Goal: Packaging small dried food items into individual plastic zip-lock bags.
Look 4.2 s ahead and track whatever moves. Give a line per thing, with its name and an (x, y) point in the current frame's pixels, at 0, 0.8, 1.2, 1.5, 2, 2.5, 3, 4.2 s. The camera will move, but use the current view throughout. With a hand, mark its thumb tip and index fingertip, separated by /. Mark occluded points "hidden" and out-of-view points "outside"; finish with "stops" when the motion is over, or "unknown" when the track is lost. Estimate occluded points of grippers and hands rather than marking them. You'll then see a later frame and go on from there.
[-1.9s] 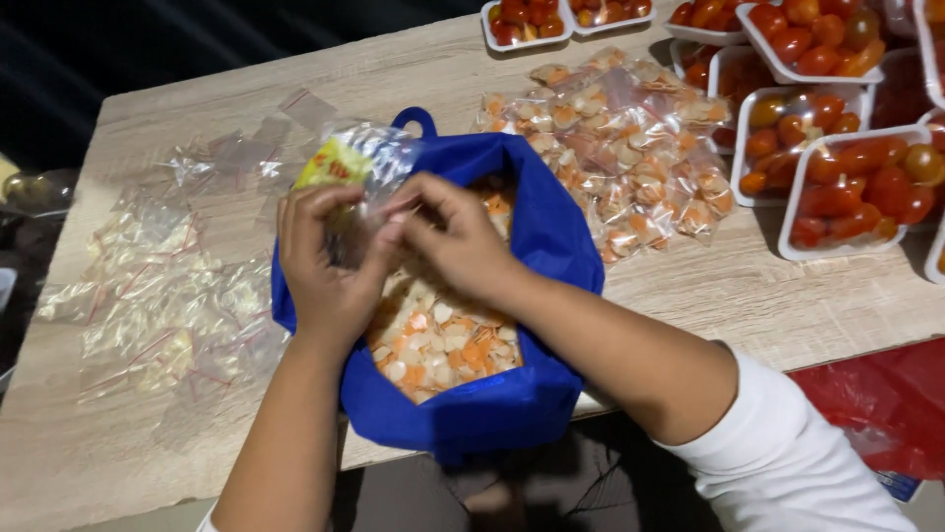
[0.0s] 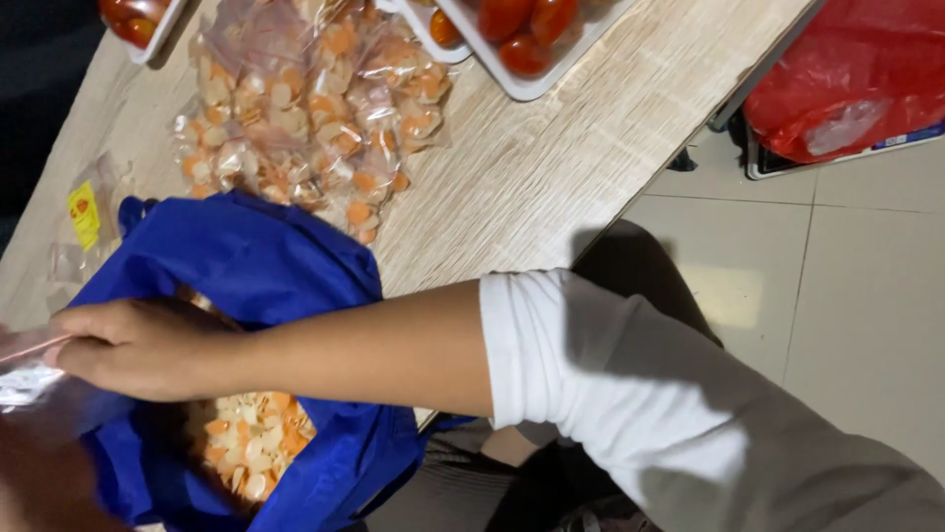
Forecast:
small clear zip-lock bag: (37, 372) (96, 426) (118, 441) (124, 435) (120, 433) (125, 438) (114, 428) (2, 465)
left hand: outside (11, 464)/(61, 376) (36, 463)/(61, 374) (45, 486)/(63, 379) (47, 463)/(71, 379) (50, 464)/(62, 384) (36, 481)/(53, 381) outside
right hand: (51, 359)/(57, 371) (58, 380)/(60, 391) (69, 418)/(97, 435) (62, 435)/(116, 424) (72, 427)/(100, 420) (74, 435)/(110, 434) (82, 408)/(106, 420) (175, 480)/(167, 441)

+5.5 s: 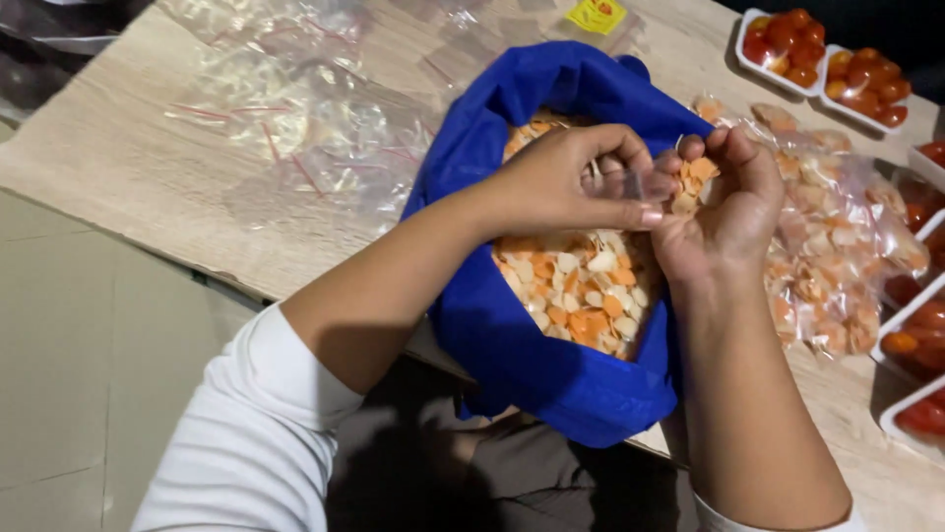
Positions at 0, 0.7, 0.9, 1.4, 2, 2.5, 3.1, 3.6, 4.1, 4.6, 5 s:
small clear zip-lock bag: (626, 180) (620, 198) (617, 201) (617, 209) (619, 204) (614, 206) (616, 201) (609, 157) (671, 137) hidden hidden
handful of orange and white dried chips: (694, 182) (693, 190) (685, 194) (676, 196) (678, 189) (658, 208) (622, 206) (602, 168) (659, 144) hidden hidden
left hand: (656, 222)/(645, 184) (640, 243)/(621, 190) (636, 245)/(620, 189) (637, 245)/(619, 190) (636, 242)/(617, 193) (638, 243)/(619, 192) (638, 242)/(607, 200) (628, 120)/(654, 145) (637, 131)/(658, 128) (628, 117)/(648, 120) outside
right hand: (729, 133)/(721, 145) (740, 135)/(727, 144) (736, 138)/(722, 146) (722, 140)/(728, 137) (725, 140)/(729, 146) (725, 141)/(730, 143) (742, 143)/(718, 143) (719, 142)/(725, 118) (708, 127)/(713, 137) (921, 173)/(930, 174) (895, 150)/(891, 144)

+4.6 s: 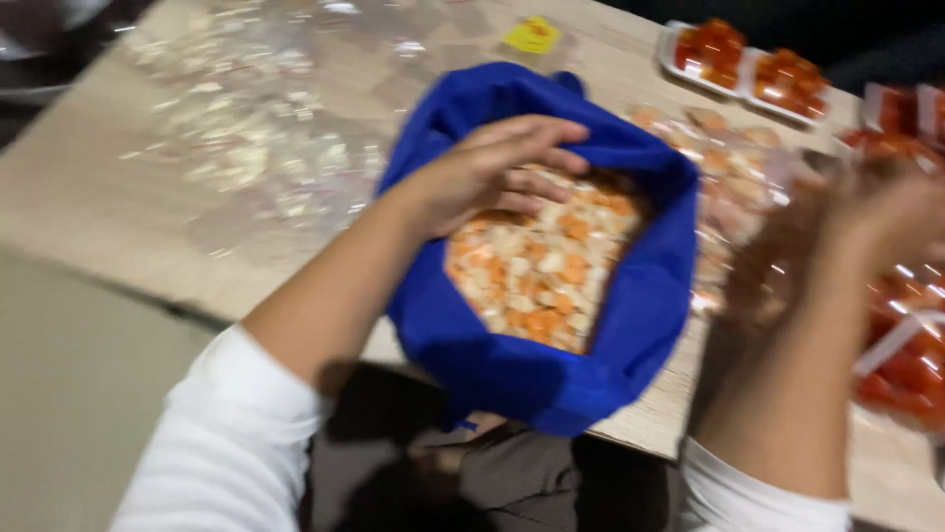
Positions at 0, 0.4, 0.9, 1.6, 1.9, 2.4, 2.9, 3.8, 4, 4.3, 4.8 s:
small clear zip-lock bag: hidden hidden hidden (528, 161) (550, 169) (550, 174) (543, 160) (541, 147) (539, 147) (554, 159) (546, 173)
left hand: (554, 133)/(581, 134) (400, 13)/outside (384, 104)/(390, 91) (566, 135)/(565, 99) (565, 144)/(553, 136) (555, 145)/(558, 151) (547, 145)/(541, 150) (565, 162)/(533, 145) (556, 163)/(541, 155) (554, 162)/(538, 159) (551, 177)/(537, 178)
right hand: (843, 164)/(851, 163) (815, 144)/(812, 140) (778, 138)/(783, 113) (532, 187)/(549, 171) (564, 160)/(574, 174) (595, 149)/(589, 151) (584, 151)/(574, 156) (567, 161)/(574, 172) (560, 163)/(567, 174) (567, 167)/(577, 176) (561, 165)/(569, 168)

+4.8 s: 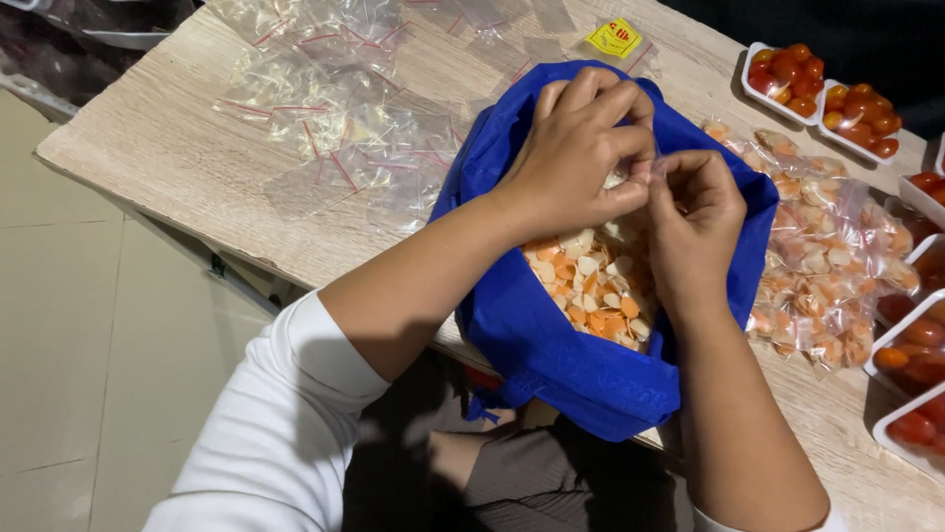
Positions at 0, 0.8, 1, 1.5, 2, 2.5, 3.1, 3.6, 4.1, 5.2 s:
small clear zip-lock bag: (638, 174) (648, 186) (645, 185) (622, 99) (625, 69) (631, 99) (630, 134) (633, 191) stops
handful of orange and white dried chips: hidden hidden hidden hidden hidden hidden (659, 174) (685, 168) stops
left hand: (645, 179)/(631, 178) (653, 198)/(681, 141) (652, 195)/(674, 144) (670, 142)/(642, 73) (655, 103)/(632, 32) (671, 133)/(642, 57) (661, 161)/(642, 106) (650, 239)/(640, 179) (652, 230)/(641, 176) (643, 221)/(634, 173)
right hand: (651, 168)/(660, 172) (661, 171)/(676, 182) (659, 173)/(676, 178) (583, 214)/(592, 203) (544, 204)/(554, 164) (537, 205)/(547, 186) (690, 119)/(667, 130) (732, 116)/(704, 132) (735, 113)/(704, 131) (738, 110)/(709, 130)

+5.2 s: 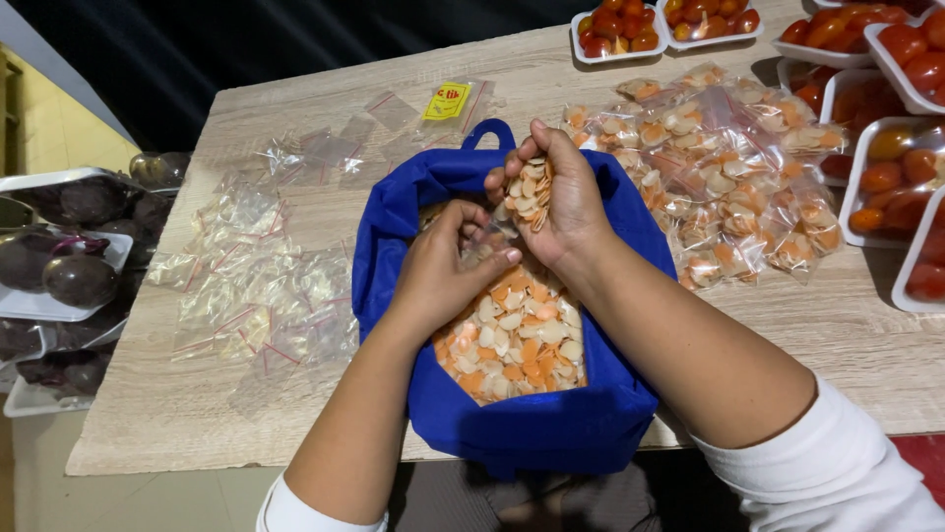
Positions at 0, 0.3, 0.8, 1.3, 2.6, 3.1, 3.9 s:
small clear zip-lock bag: (487, 241) (486, 242) (488, 246) (491, 249) (500, 251) (497, 249) (447, 240)
handful of orange and white dried chips: (530, 192) (530, 194) (533, 196) (532, 198) (533, 206) (532, 210) (446, 248)
left hand: (517, 259)/(489, 223) (519, 261)/(492, 225) (521, 263)/(492, 225) (524, 269)/(497, 226) (529, 275)/(504, 236) (530, 270)/(504, 229) (413, 189)/(469, 210)
right hand: (536, 123)/(524, 153) (534, 124)/(522, 153) (534, 123)/(521, 154) (533, 125)/(520, 157) (540, 125)/(529, 159) (538, 126)/(525, 161) (452, 209)/(450, 205)

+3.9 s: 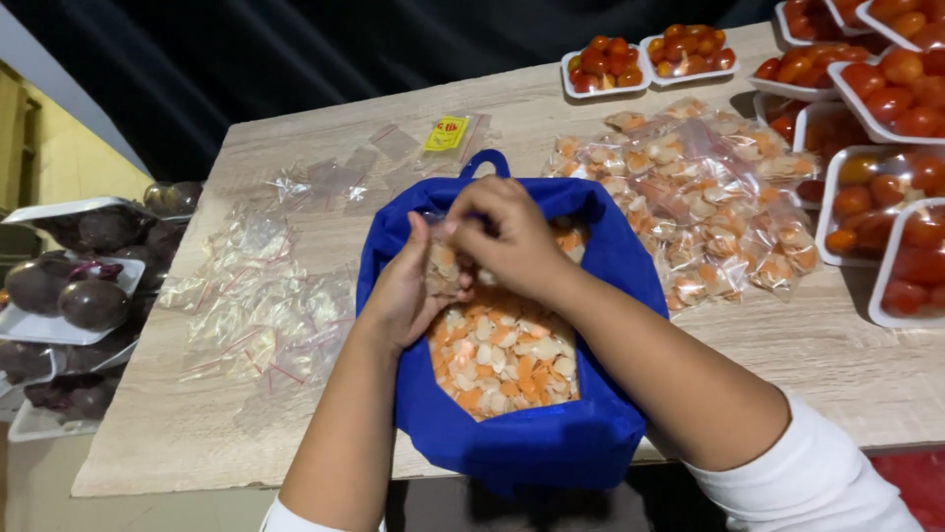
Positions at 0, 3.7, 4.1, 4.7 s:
right hand: (451, 231)/(450, 228) (580, 130)/(575, 136) (581, 132)/(575, 138) (576, 115)/(571, 101)

